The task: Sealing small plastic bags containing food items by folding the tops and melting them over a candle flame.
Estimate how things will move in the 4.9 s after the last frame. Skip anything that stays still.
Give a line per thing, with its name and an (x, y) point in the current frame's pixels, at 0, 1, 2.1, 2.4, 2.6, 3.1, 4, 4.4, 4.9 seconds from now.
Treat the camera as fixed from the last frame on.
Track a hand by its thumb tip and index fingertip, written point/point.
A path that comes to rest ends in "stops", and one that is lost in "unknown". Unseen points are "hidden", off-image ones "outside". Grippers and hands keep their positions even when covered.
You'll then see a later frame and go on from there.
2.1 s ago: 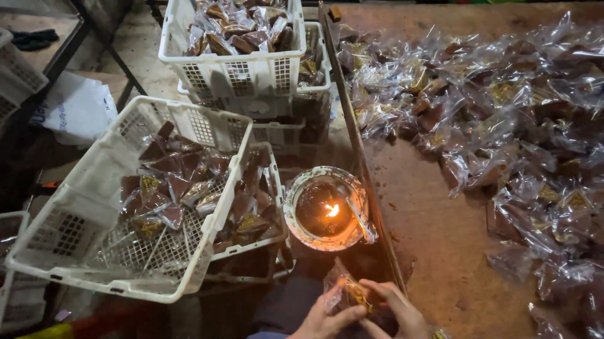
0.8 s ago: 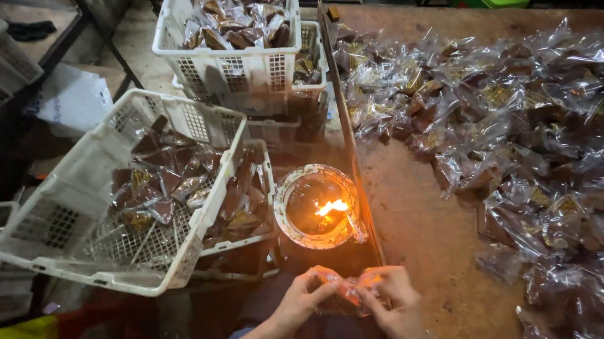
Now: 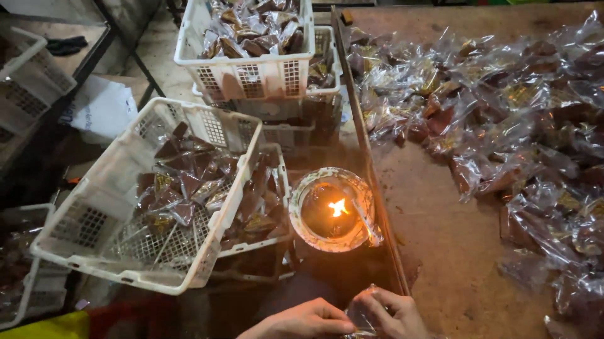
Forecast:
clear bag with brown triangular food: (362, 318) (351, 324) (322, 295) (333, 251) (334, 259) (303, 258) hidden hidden hidden
clear bag with brown triangular food: (524, 270) (524, 270) (524, 270) (524, 270) (524, 270) (524, 270) (456, 279) (345, 291) (339, 278)
left hand: (354, 324)/(338, 332) (349, 319)/(351, 325) (312, 253)/(328, 261) (315, 264)/(333, 292) (324, 273)/(340, 282) (298, 243)/(306, 240) (342, 281)/(352, 279) (350, 307)/(348, 261) (341, 285)/(339, 274)
right hand: (361, 297)/(355, 312) (368, 322)/(355, 311) (318, 281)/(305, 282) (334, 234)/(324, 245) (331, 241)/(320, 251) (387, 254)/(385, 239) (452, 292)/(461, 261) (374, 273)/(373, 282) (368, 277)/(365, 280)

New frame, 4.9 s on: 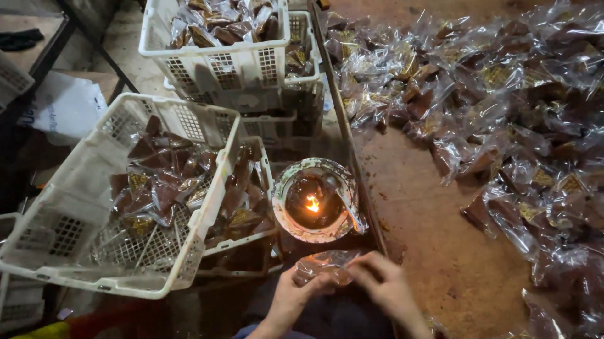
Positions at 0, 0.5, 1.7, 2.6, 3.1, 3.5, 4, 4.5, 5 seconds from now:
clear bag with brown triangular food: (326, 268) (329, 267) (343, 257) (355, 256) (361, 249) (350, 248) (351, 254) (343, 246) (362, 243)
left hand: (328, 276)/(327, 264) (334, 269)/(318, 254) (334, 257)/(329, 222) (342, 249)/(337, 217) (345, 243)/(348, 247) (346, 245)/(331, 232) (336, 232)/(342, 221) (303, 217)/(307, 223) (363, 255)/(333, 216)
right hand: (354, 266)/(352, 269) (350, 274)/(357, 271) (377, 261)/(377, 258) (378, 256)/(371, 252) (380, 261)/(373, 245) (367, 265)/(371, 246) (371, 269)/(371, 250) (370, 274)/(369, 262) (366, 265)/(381, 257)

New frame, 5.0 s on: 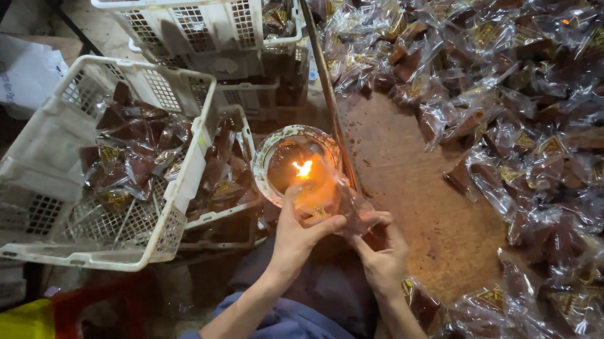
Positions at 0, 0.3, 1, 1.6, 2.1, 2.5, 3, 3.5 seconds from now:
clear bag with brown triangular food: (342, 207) (341, 208) (343, 204) (321, 282) (324, 280) (327, 270) (300, 240) (291, 231)
left hand: (343, 220)/(313, 182) (352, 227)/(331, 190) (347, 223)/(341, 204) (316, 278)/(333, 268) (325, 276)/(313, 286) (319, 283)/(325, 285) (298, 247)/(297, 234) (284, 224)/(291, 227)
right hand: (347, 230)/(362, 222) (351, 235)/(357, 229) (382, 217)/(375, 210) (317, 278)/(307, 279) (331, 253)/(326, 258) (340, 244)/(328, 231) (318, 241)/(313, 237) (283, 213)/(279, 218)

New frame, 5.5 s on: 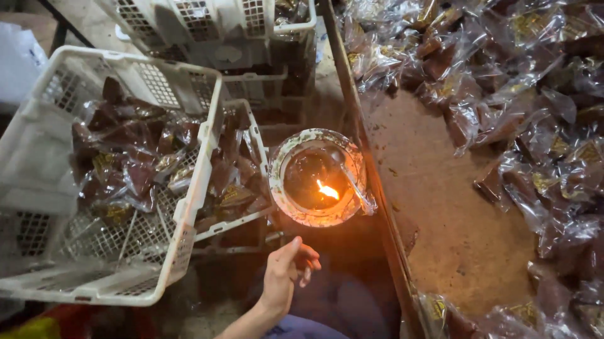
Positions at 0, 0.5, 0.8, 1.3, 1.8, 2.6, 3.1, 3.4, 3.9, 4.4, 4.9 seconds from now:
clear bag with brown triangular food: hidden hidden hidden hidden hidden (319, 258) outside (315, 298) (309, 271) (313, 249) (326, 237)
heap of bagged brown food: (557, 273) (499, 243) (497, 233) (495, 220) (497, 225) (482, 221) stops
left hand: (299, 237)/(317, 258) (319, 270)/(331, 283) (310, 283)/(300, 301) (315, 285)/(307, 303) (314, 286)/(308, 305) (308, 261)/(306, 249) (327, 318)/(325, 315) (317, 283)/(318, 281) (310, 261)/(308, 249) (306, 230)/(312, 233) (316, 249)/(327, 253)

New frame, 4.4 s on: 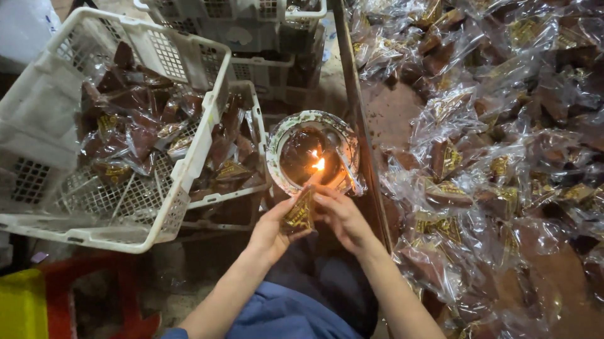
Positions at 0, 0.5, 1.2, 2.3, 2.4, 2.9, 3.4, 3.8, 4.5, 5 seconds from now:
clear bag with brown triangular food: (301, 211) (314, 199) (137, 130) hidden hidden hidden hidden hidden hidden hidden
clear bag with brown triangular food: hidden (402, 169) (403, 183) (317, 243) (329, 234) (335, 248) (313, 250) (321, 240) (308, 233) (308, 212)
left hand: (296, 198)/(301, 204) (304, 215)/(314, 221) (200, 175)/(234, 166) (319, 208)/(331, 226) (314, 209)/(339, 221) (325, 250)/(331, 220) (300, 224)/(312, 241) (320, 249)/(332, 238) (301, 228)/(301, 216) (297, 215)/(312, 217)
right hand: (314, 196)/(307, 186) (312, 177)/(309, 186) (400, 191)/(399, 179) (342, 241)/(342, 211) (345, 218)/(345, 218) (340, 211)/(340, 214) (322, 221)/(325, 228) (341, 208)/(334, 208) (324, 210)/(322, 218) (313, 196)/(301, 199)

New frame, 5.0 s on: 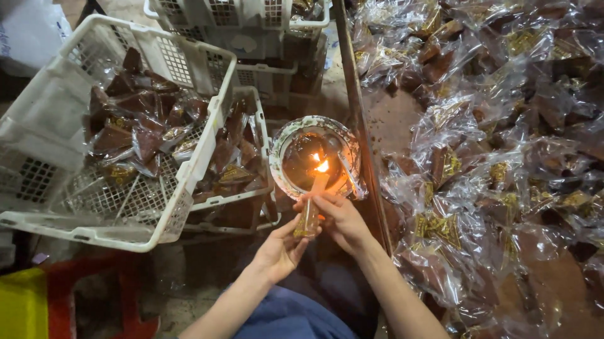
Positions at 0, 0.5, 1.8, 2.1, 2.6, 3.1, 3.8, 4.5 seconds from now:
clear bag with brown triangular food: (309, 213) (292, 207) (161, 125) stops
clear bag with brown triangular food: hidden hidden (345, 222) (347, 230) (328, 234) (332, 267) (324, 250) (310, 209)
left hand: (298, 216)/(312, 219) (290, 213)/(302, 208) (338, 234)/(327, 204) (348, 255)/(333, 208) (323, 230)/(321, 216) (331, 261)/(337, 251) (318, 250)/(321, 246) (301, 209)/(307, 209)
right hand: (314, 197)/(302, 200) (303, 199)/(297, 191) (357, 211)/(362, 183) (336, 221)/(338, 194) (334, 219)/(340, 213) (324, 231)/(318, 234) (343, 241)/(329, 233) (320, 213)/(311, 194)

